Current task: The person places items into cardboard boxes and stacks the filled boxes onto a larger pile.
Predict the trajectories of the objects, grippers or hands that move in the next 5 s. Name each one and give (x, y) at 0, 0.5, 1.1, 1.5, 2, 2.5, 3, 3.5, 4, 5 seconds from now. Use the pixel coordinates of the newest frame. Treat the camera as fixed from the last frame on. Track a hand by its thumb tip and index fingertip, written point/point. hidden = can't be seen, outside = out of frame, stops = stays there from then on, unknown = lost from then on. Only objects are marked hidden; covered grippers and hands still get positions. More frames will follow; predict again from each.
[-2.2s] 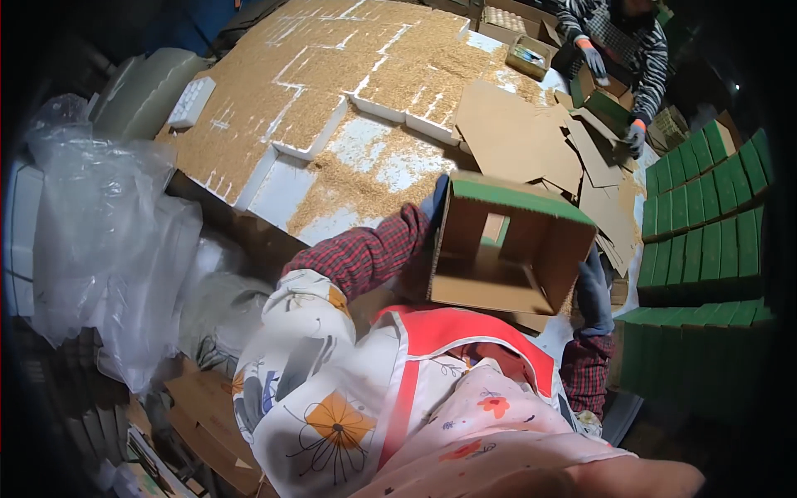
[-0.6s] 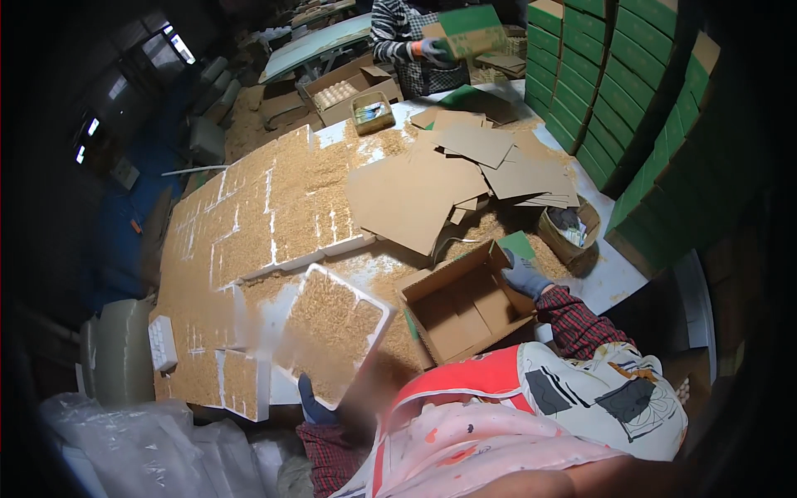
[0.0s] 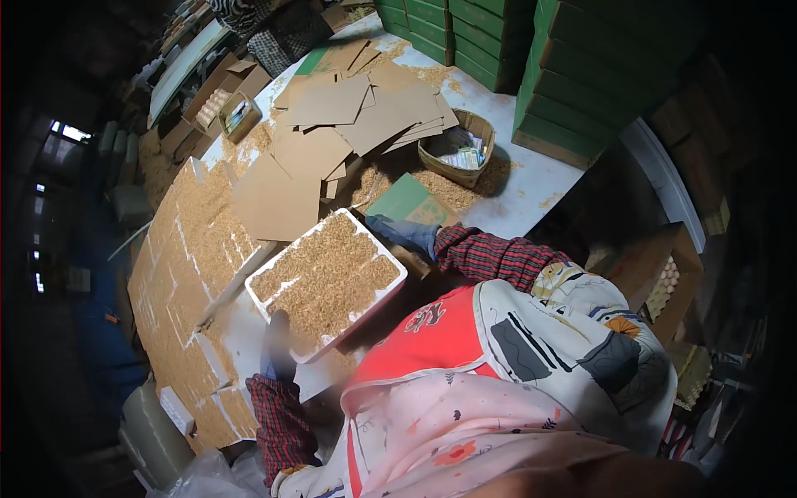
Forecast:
green and brown cardboard box: (386, 280) (367, 277) (367, 277) (367, 277) (368, 275) (368, 273) (365, 269) (365, 269) (365, 269) (375, 271)
white foam tray filled with husks: (325, 284) (368, 274) (373, 274) (363, 285) (363, 285) (363, 285) hidden hidden hidden hidden
small colorful printed card: hidden hidden (465, 143) (376, 264) (371, 276) (371, 276) hidden hidden hidden hidden
brown cardboard divider sheet: (280, 197) (280, 197) (280, 197) (280, 197) (290, 183) (297, 204) (370, 277) (366, 275) (368, 272) (381, 277)
brown cardboard divider sheet: hidden hidden hidden hidden (308, 173) (340, 198) (333, 195) stops
left hand: (287, 314)/(300, 306) (340, 299)/(317, 296) (407, 296)/(397, 256) (326, 213)/(298, 200) (296, 200)/(289, 193) (301, 256)/(298, 241) (350, 312)/(355, 307) (399, 304)/(378, 266) (392, 295)/(379, 270) (345, 286)/(326, 279)
right hand: (368, 229)/(367, 233) (468, 157)/(468, 147) (475, 144)/(472, 137) (403, 271)/(388, 244) (402, 270)/(395, 246) (407, 253)/(402, 229) (417, 284)/(419, 275) (399, 288)/(383, 265) (392, 287)/(382, 266) (393, 245)/(404, 215)

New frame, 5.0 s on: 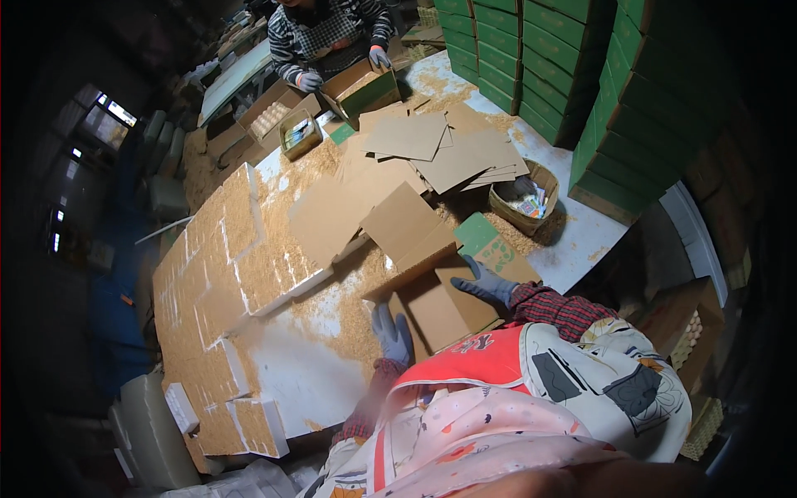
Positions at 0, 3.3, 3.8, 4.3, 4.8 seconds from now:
green and brown cardboard box: (486, 253) (486, 253) (486, 253) (401, 325) (397, 342)
brown cardboard divider sheet: (406, 227) (406, 227) (406, 227) (450, 321) (405, 186)
left hand: (401, 316)/(382, 306) (652, 75)/(658, 36) (448, 326)/(402, 328) (393, 362)/(352, 362) (396, 370)/(355, 363)
right hand: (454, 282)/(464, 255) (600, 191)/(607, 194) (556, 252)/(561, 235) (482, 304)/(489, 284) (440, 182)/(441, 181)

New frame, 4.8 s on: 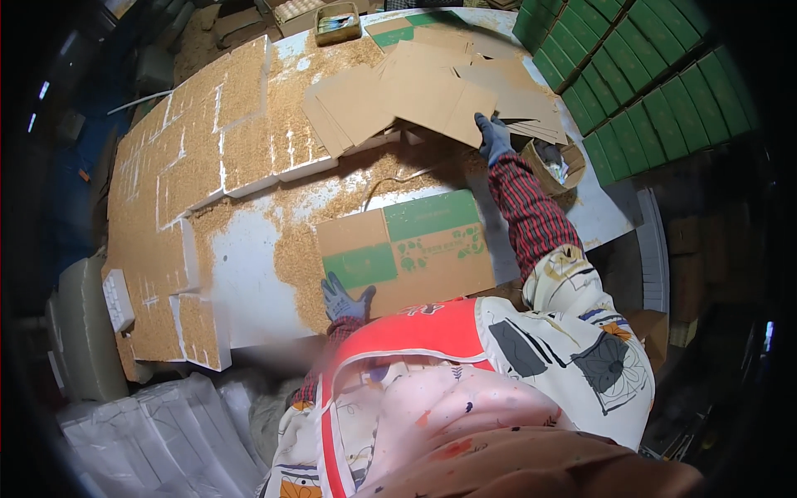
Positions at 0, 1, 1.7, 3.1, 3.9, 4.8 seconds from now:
green and brown cardboard box: (405, 255) (436, 229) (425, 230) (382, 230) (419, 241) (427, 254)
white foam tray filled with husks: (199, 330) (199, 330) (199, 330) (199, 330) (210, 330) (372, 252)
brown cardboard divider sheet: (445, 103) (424, 92) stops
left hand: (372, 291)/(328, 275) (433, 301)/(428, 253) (437, 239)/(436, 217) (302, 214)/(322, 198) (237, 353)/(235, 345) (338, 315)/(332, 280)
right hand: (475, 113)/(473, 113) (450, 159)/(461, 134) (502, 249)/(471, 206) (452, 177)/(442, 141) (458, 195)/(467, 176) (430, 177)/(434, 195)

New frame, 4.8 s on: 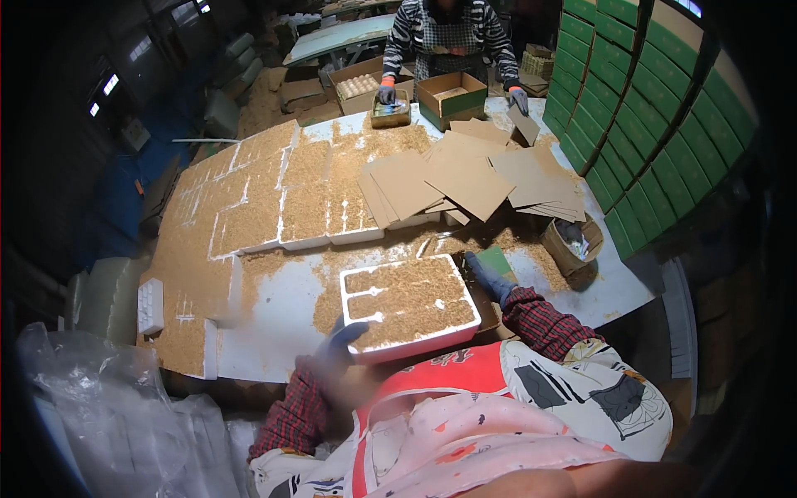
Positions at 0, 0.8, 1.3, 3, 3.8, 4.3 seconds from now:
green and brown cardboard box: (455, 317) (437, 304) (437, 304) (437, 304) (436, 305) (596, 323)
white foam tray filled with husks: (407, 305) (452, 305) (452, 307) hidden hidden hidden
brown cardboard divider sheet: (471, 178) (471, 178) (471, 178) (437, 313) (439, 314) (599, 327)
left hand: (367, 357)/(368, 324) (397, 327)/(376, 309) (413, 318)/(395, 312) (403, 322)/(412, 306) (403, 303)/(391, 298) (428, 350)/(418, 321)
right hand: (465, 254)/(467, 270) (513, 249)/(514, 241) (572, 248)/(573, 237) (447, 324)/(452, 313) (467, 296)/(484, 280) (609, 343)/(605, 340)

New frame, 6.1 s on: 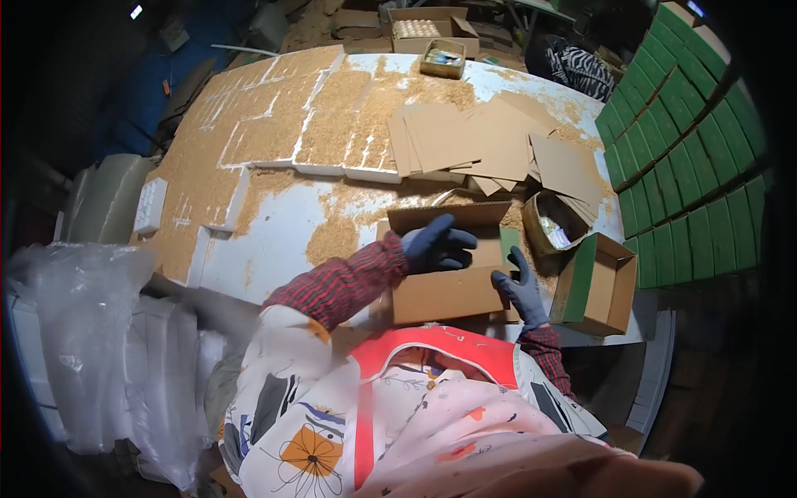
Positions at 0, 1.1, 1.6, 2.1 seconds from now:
white foam tray filled with husks: (324, 142) (325, 133) (344, 121) (357, 177)
left hand: (451, 221)/(469, 245) (303, 163)/(324, 168) (331, 142)/(344, 158) (294, 204)/(316, 203)
right hand: (495, 277)/(514, 249) (497, 264)/(512, 259) (497, 266)/(514, 263) (482, 247)/(499, 240)

